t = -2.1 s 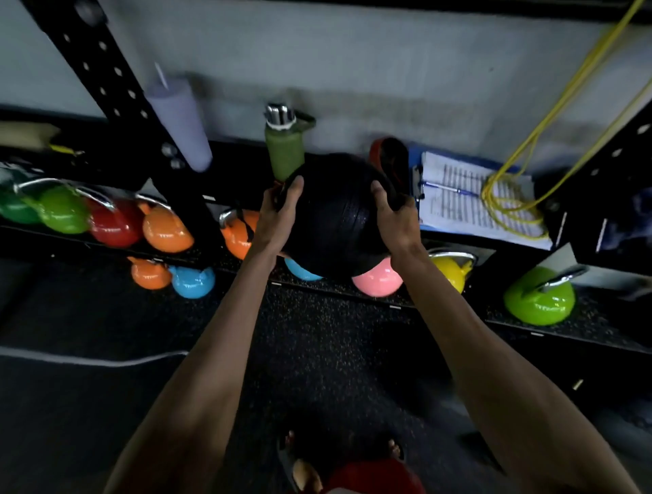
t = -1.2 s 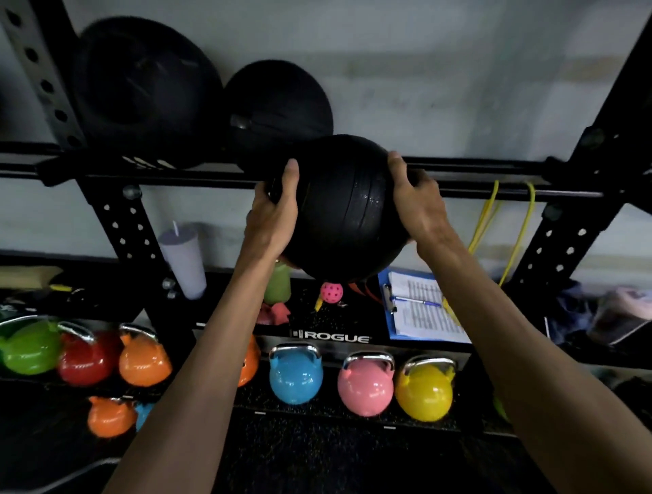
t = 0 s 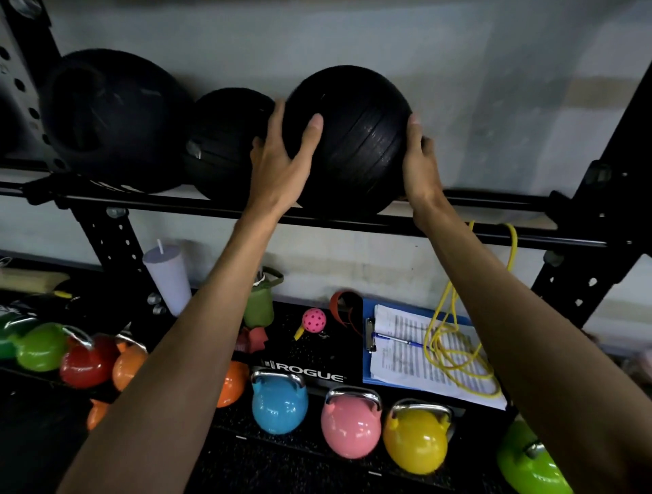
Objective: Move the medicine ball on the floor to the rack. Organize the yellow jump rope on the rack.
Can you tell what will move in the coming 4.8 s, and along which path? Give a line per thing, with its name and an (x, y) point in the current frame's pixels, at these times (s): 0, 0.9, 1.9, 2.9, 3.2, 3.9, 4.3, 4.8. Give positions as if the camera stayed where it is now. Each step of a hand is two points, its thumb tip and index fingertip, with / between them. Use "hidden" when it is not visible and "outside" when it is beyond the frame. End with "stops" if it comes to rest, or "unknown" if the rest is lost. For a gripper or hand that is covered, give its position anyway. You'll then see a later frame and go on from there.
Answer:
small black ribbed medicine ball: (346, 141) (358, 151) (352, 153) stops
yellow jump rope: (456, 331) (456, 331) (464, 327) (462, 297) (452, 289) (446, 247) (440, 284) (441, 354)
left hand: (314, 118)/(281, 100) (334, 165)/(308, 156) (441, 308)/(448, 307) (482, 200)/(489, 218) (458, 194)/(474, 203) (454, 168)/(448, 186) (469, 183)/(449, 190) (463, 214)/(460, 221)
right hand: (413, 116)/(406, 134) (418, 167)/(416, 177) (476, 265)/(464, 279) (445, 285)/(448, 268) (416, 290)/(411, 294) (562, 148)/(547, 150) (515, 213)/(512, 203) (533, 228)/(528, 221)

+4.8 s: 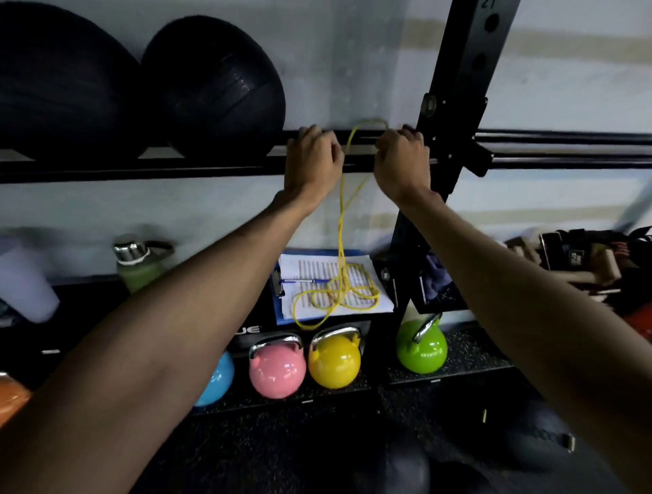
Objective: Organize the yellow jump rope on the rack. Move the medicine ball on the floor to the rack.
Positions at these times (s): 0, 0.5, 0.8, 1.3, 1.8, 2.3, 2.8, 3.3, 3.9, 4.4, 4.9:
large black stitched medicine ball: (382, 458) (382, 458) (382, 458) (382, 458) (387, 458) (383, 465) outside (483, 461) (620, 348) outside outside
left hand: (331, 145)/(331, 153) (355, 310)/(352, 314) (377, 391)/(375, 396) (391, 451)/(390, 457) (363, 434)/(350, 438) (357, 436)/(344, 441) (375, 454)/(359, 464) (437, 396)/(418, 403) (576, 270)/(516, 272) outside/(565, 141) outside
right hand: (386, 152)/(383, 147) (385, 312)/(383, 314) (409, 399)/(408, 405) (430, 471)/(429, 478) (432, 460)/(434, 475) (430, 466)/(422, 479) (480, 485)/outside (601, 477)/(581, 489) outside outside outside

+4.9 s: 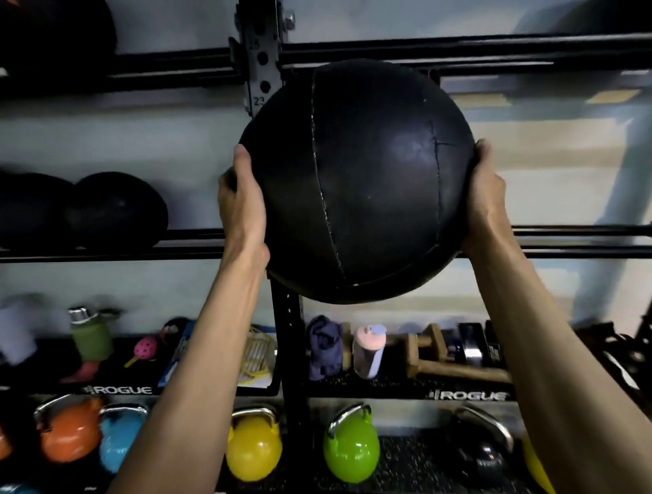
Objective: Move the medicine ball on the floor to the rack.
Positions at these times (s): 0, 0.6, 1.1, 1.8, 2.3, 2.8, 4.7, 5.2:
large black stitched medicine ball: (357, 181) (359, 168) (370, 166) (375, 168) (328, 171) stops
left hand: (245, 144)/(253, 159) (275, 145)/(273, 151) (337, 143)/(318, 122) (351, 180)/(329, 160) (331, 434)/(334, 433) outside outside outside
right hand: (477, 136)/(443, 160) (452, 141)/(438, 143) (453, 145)/(444, 147) (437, 181)/(439, 178) (383, 418)/(377, 416) outside outside unknown

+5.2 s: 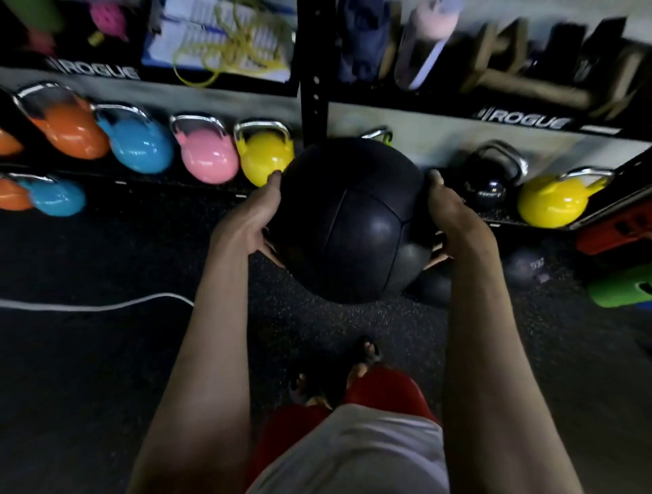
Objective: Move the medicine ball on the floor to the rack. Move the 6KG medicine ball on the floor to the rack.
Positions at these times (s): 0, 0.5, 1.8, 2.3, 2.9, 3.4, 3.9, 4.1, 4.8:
small black stitched medicine ball: (351, 219) (291, 45) outside outside outside stops
left hand: (273, 164)/(290, 194) outside unknown

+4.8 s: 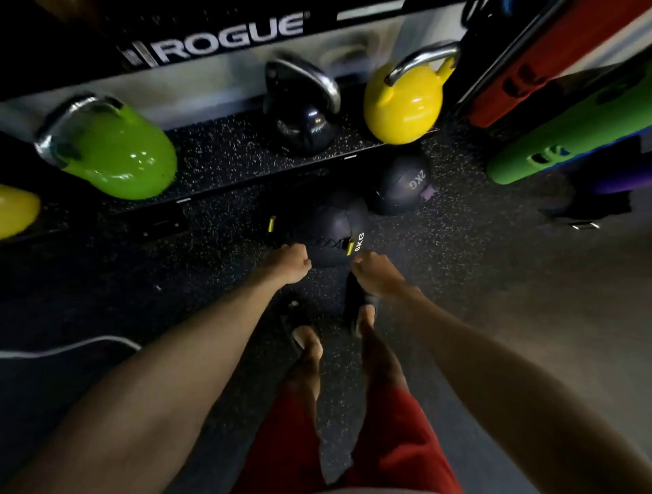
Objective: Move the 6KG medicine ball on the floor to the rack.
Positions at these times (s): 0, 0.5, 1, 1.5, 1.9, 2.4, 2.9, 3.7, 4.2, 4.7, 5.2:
black 6KG medicine ball with yellow tabs: (321, 224) (321, 224) (324, 221) (331, 238) (342, 244) (358, 242) (548, 5) hidden hidden hidden hidden
left hand: (308, 259)/(303, 263) (297, 238)/(294, 242) (279, 209)/(268, 217) (284, 220)/(281, 229) (278, 235)/(289, 238) (244, 217)/(269, 216) unknown
right hand: (358, 262)/(359, 272) (365, 240)/(368, 243) (366, 214)/(357, 219) (377, 232)/(366, 236) (408, 234)/(393, 244) (471, 223)/(443, 229) outside unknown

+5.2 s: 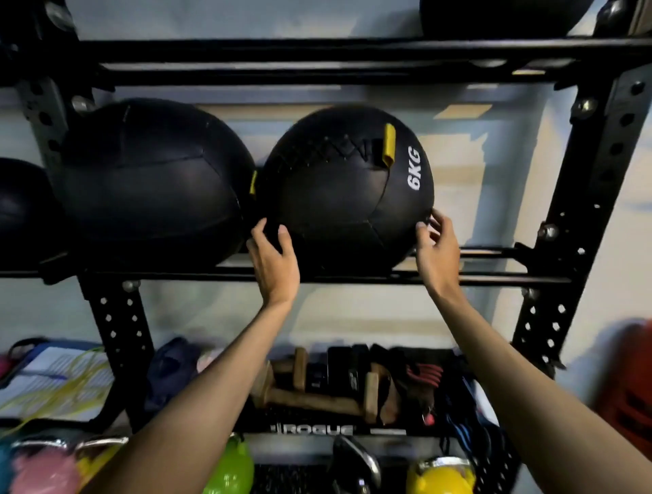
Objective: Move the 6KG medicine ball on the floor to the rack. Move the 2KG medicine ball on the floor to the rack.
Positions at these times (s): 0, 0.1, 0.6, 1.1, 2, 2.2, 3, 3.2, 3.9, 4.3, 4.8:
black 6KG medicine ball with yellow tabs: (344, 191) (356, 228) stops
black 2KG medicine ball with purple tab: outside outside outside outside outside outside outside outside outside (547, 471) (569, 314)
left hand: (285, 238)/(273, 228) (303, 282)/(294, 267) (383, 474)/(384, 476) outside outside outside outside outside (450, 481)/(446, 487) (452, 402)/(450, 411) (452, 252)/(437, 265)
right hand: (421, 230)/(424, 219) (419, 265)/(418, 257) (446, 474)/(449, 478) outside outside outside outside outside outside outside/(636, 441) outside

